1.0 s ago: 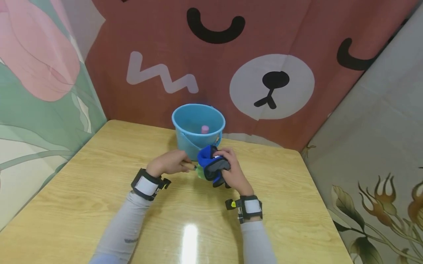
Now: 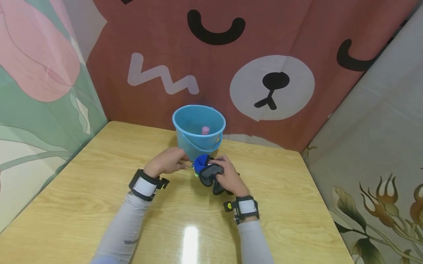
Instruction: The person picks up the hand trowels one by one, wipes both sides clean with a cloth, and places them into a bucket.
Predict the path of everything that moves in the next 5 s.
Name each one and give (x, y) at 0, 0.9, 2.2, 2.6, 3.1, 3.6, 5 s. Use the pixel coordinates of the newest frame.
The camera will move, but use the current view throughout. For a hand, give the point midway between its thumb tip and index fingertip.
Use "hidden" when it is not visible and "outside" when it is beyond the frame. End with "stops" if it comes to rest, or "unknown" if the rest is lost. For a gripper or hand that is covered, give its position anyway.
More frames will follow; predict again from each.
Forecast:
green hand trowel with wooden handle: (195, 169) (192, 163) (196, 164) (195, 163) (196, 163) (198, 164) (195, 159)
blue and gray cloth: (210, 173) (213, 172) (215, 165) (211, 169) (211, 170) (213, 172) (222, 170)
left hand: (189, 168) (184, 164) (187, 165) (191, 167) (190, 166) (191, 166) (185, 160)
right hand: (214, 169) (218, 169) (219, 163) (215, 166) (214, 167) (216, 168) (224, 166)

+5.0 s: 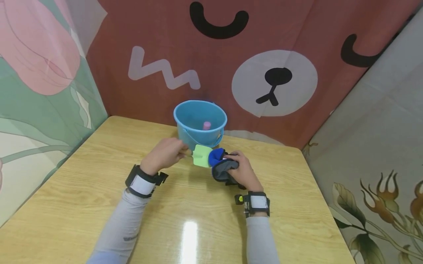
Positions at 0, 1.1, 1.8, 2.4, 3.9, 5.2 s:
blue and gray cloth: (223, 166) (216, 165) (212, 169) (215, 167) (227, 168) (223, 163)
left hand: (186, 156) (192, 161) (191, 163) (190, 160) (189, 158) (192, 161)
right hand: (225, 162) (218, 162) (214, 165) (217, 164) (229, 164) (226, 161)

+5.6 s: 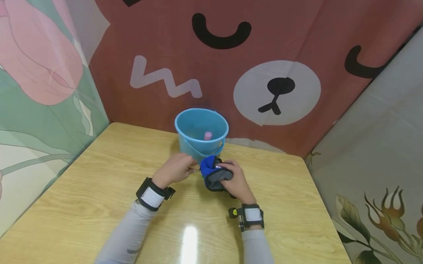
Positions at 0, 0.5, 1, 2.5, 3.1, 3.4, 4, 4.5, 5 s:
green hand trowel with wooden handle: (198, 167) (197, 168) (198, 167) (201, 157) (213, 158) (219, 163) (216, 163) (212, 161) (207, 160)
blue and gray cloth: (215, 174) (213, 176) (216, 177) (225, 179) (215, 177) (213, 179) (214, 178) (215, 177) (218, 177)
left hand: (193, 170) (190, 169) (188, 167) (192, 159) (204, 163) (209, 166) (207, 166) (203, 163) (198, 164)
right hand: (218, 171) (216, 173) (218, 174) (228, 171) (220, 166) (219, 166) (220, 165) (222, 163) (224, 162)

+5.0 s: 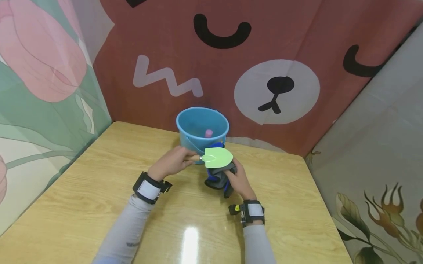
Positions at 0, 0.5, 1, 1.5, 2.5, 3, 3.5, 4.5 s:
green hand trowel with wooden handle: (208, 158) (199, 157) (196, 156) (209, 159) (208, 161) (202, 159) (199, 157) (209, 159)
left hand: (199, 161) (189, 163) (188, 160) (201, 162) (197, 167) (193, 165) (190, 163) (200, 166)

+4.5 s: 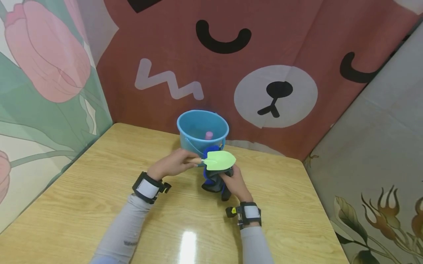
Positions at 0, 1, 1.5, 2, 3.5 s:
green hand trowel with wooden handle: (209, 161) (206, 161) (204, 161) (201, 159) (191, 131)
blue and gray cloth: (215, 176) (219, 175) (223, 174) (227, 171) (245, 182)
left hand: (200, 167) (197, 167) (195, 166) (194, 164) (185, 137)
right hand: (221, 164) (223, 162) (226, 163) (232, 162) (253, 180)

